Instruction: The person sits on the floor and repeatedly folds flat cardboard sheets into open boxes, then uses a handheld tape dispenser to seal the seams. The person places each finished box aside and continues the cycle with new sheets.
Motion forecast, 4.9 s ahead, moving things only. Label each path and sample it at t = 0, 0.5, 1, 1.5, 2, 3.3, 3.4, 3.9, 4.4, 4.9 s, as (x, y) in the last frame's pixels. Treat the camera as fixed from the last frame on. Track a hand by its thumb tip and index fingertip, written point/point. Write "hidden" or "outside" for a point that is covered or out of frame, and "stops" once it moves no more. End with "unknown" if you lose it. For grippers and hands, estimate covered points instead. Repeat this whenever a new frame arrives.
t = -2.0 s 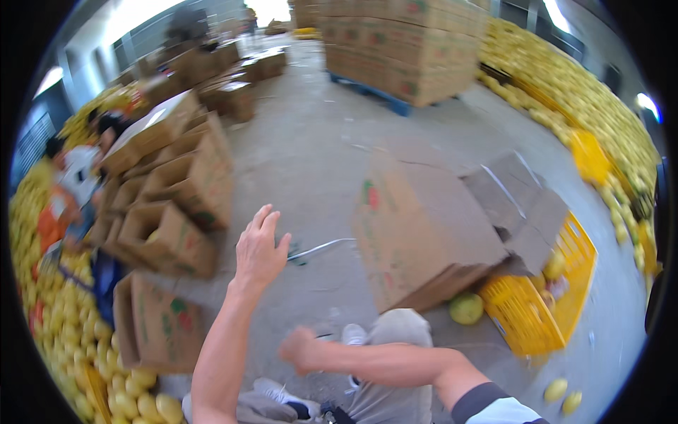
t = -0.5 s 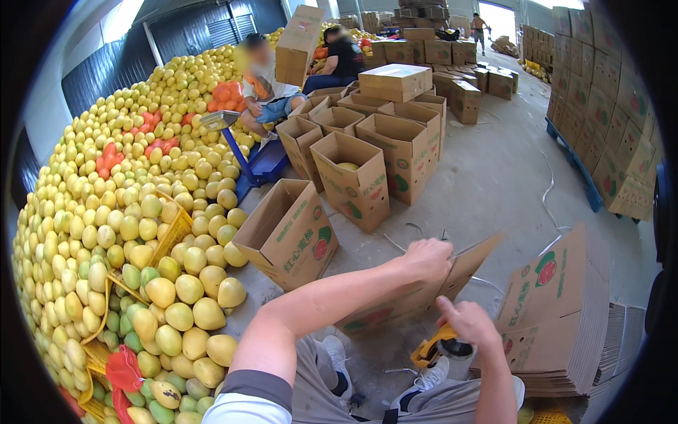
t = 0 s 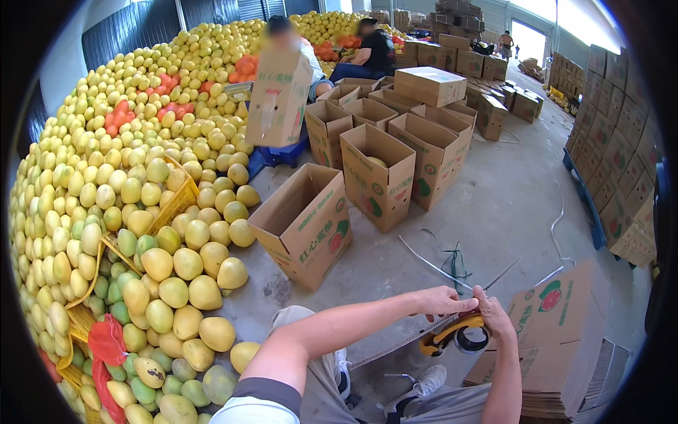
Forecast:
yellow handheld tape dispenser: (456, 334) (493, 336) (477, 330) (477, 330) (518, 350) (453, 231) (460, 249) (511, 254) (463, 270) (449, 269)
printed cardboard box: (418, 334) (436, 312) (429, 301) (431, 304) (427, 288) (420, 299) (414, 308) (416, 303) (410, 309) (412, 309)
left hand: (476, 306)/(454, 311) (407, 282)/(404, 281) (401, 364)/(382, 350) (422, 357)/(403, 351) (382, 306)/(383, 301) (375, 262)/(361, 248) (369, 259)/(359, 249) (370, 269)/(369, 262) (392, 296)/(378, 275) (410, 346)/(422, 308)
right hand: (476, 286)/(464, 313) (505, 297)/(497, 314) (496, 286)/(483, 309) (491, 282)/(482, 302) (509, 336)/(524, 322) (471, 243)/(469, 245) (465, 273)/(464, 270) (505, 281)/(506, 275) (459, 294)/(472, 287) (444, 295)/(473, 274)

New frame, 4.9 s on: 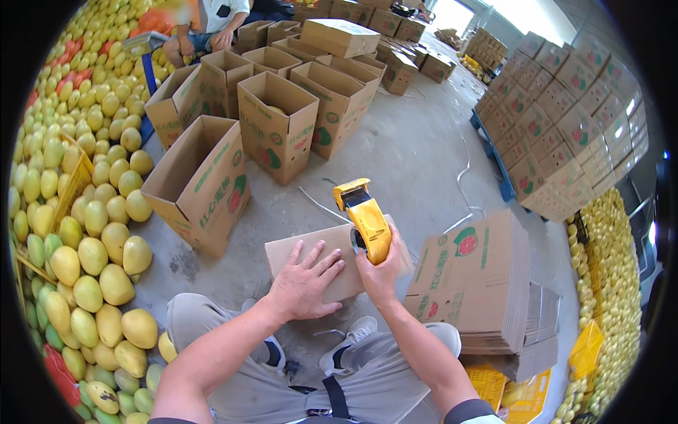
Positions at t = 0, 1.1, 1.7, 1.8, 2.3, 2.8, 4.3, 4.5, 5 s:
yellow handheld tape dispenser: (364, 220) (401, 281) (367, 299) (386, 285) (355, 328) (298, 154) (349, 307) (362, 295) (404, 249)
printed cardboard box: (331, 265) (334, 261) (342, 257) (339, 257) (330, 236) (323, 239) (330, 239) (332, 232) (351, 234)
left hand: (337, 304)/(341, 263) (339, 303)/(333, 268) (316, 270)/(302, 254) (312, 265)/(293, 250) (339, 223)/(340, 210) (343, 227)/(348, 218) (342, 235)/(325, 202) (378, 299)/(378, 262) (331, 209)/(297, 156)
right hand: (362, 248)/(391, 224) (403, 305)/(416, 278) (366, 290)/(375, 282) (382, 281)/(389, 272) (355, 322)/(360, 310) (292, 144)/(304, 142) (349, 306)/(356, 305) (347, 305)/(354, 301) (376, 299)/(387, 290)

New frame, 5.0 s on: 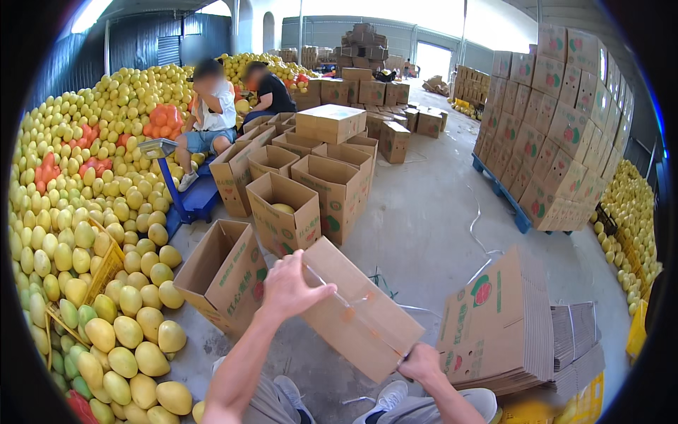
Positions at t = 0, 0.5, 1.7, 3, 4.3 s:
yellow handheld tape dispenser: (405, 315) (438, 238) hidden (383, 359) (415, 346)
printed cardboard box: (355, 310) (330, 56) hidden hidden hidden
printed cardboard box: (484, 323) (484, 323) (491, 321) (363, 333) (356, 327)
left hand: (333, 291)/(300, 251) (333, 76)/(308, 52) (500, 341)/(523, 320) (374, 334)/(357, 330) (338, 384)/(323, 376)
right hand: (394, 362)/(405, 352) (425, 254)/(442, 232) (334, 403)/(327, 388) (376, 313)/(375, 344) (410, 308)/(405, 330)

